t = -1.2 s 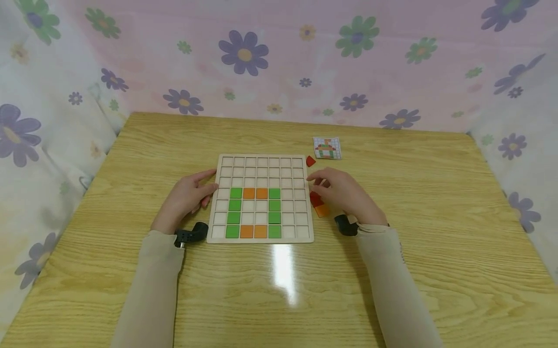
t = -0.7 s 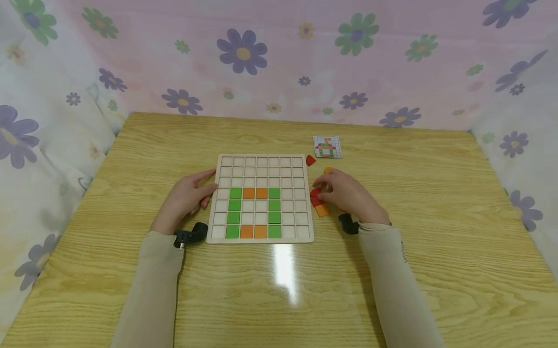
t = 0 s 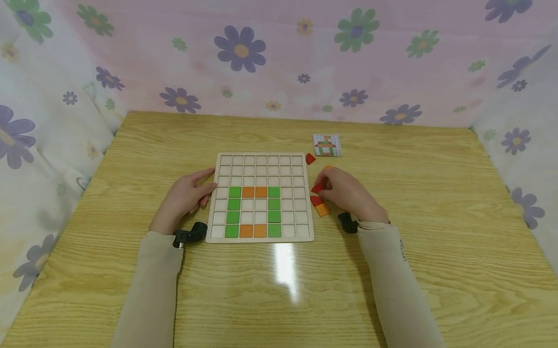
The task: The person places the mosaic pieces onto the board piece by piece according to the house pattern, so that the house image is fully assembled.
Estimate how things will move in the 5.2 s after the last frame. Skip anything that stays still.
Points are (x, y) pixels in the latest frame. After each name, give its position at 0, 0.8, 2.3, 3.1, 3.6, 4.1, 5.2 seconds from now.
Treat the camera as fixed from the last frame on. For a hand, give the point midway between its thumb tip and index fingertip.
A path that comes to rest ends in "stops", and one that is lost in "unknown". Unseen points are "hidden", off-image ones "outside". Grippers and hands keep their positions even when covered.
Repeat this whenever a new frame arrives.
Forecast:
red quarter-circle tile: (317, 189) (305, 179) (229, 191) (221, 193) stops
right hand: (323, 191) (307, 181) (234, 189) (226, 191) (225, 192) (224, 189) (272, 192)

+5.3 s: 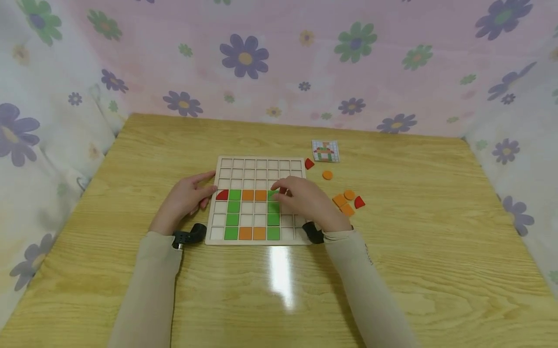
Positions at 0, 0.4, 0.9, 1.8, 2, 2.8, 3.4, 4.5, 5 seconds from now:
red quarter-circle tile: hidden hidden (313, 203) (318, 195) (317, 192) (299, 193) (286, 194) stops
right hand: (277, 195) (299, 195) (313, 201) (320, 200) (319, 195) (301, 193) (289, 192) (288, 193) (295, 190)

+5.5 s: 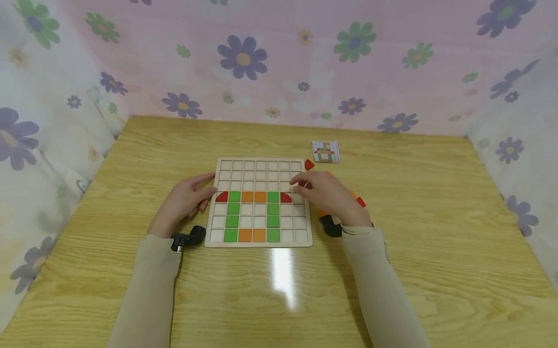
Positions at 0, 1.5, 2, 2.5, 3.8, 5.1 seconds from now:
orange square tile: (321, 214) (323, 212) (324, 213) (323, 209) (269, 192) (248, 185)
right hand: (298, 188) (326, 213) (327, 216) (324, 210) (272, 188) (252, 183)

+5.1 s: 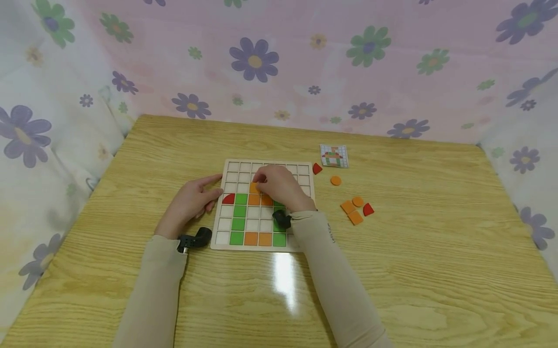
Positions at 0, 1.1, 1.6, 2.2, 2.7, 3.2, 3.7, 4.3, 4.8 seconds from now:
orange square tile: (348, 207) (348, 207) (348, 207) (348, 207) (348, 207) (348, 206) (347, 205) (343, 204) (330, 198)
right hand: (260, 185) (266, 188) (285, 197) (317, 195) (342, 193) (352, 204) (351, 206) (345, 203) (331, 198)

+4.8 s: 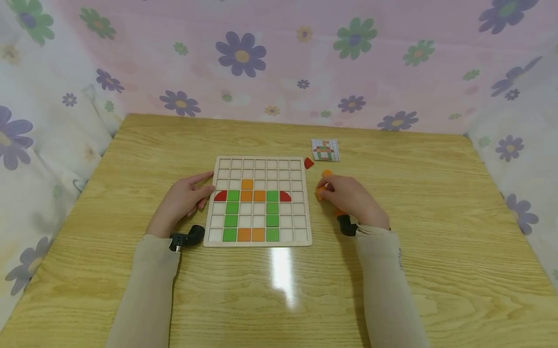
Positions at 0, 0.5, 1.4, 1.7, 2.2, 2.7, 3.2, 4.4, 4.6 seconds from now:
orange square tile: (321, 192) (303, 184) (272, 180) (269, 180) (262, 182) stops
right hand: (323, 192) (304, 187) (276, 182) (273, 181) (266, 183) (264, 184) (268, 178) (312, 162) (312, 161)

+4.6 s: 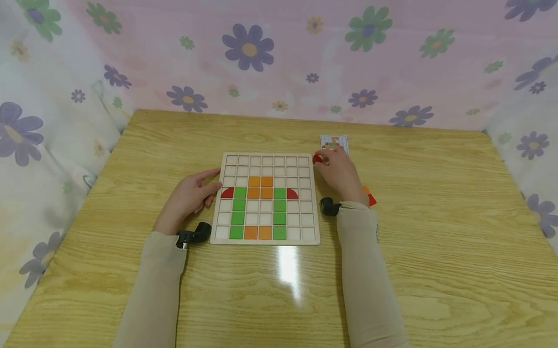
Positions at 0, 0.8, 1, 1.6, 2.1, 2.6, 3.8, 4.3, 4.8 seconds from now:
red quarter-circle tile: (316, 159) (318, 165) (319, 167) (319, 170) (320, 162) (290, 162) (246, 177) (240, 180) (240, 181)
right hand: (321, 159) (321, 167) (322, 169) (323, 173) (321, 164) (292, 165) (250, 175) (246, 178) (245, 181)

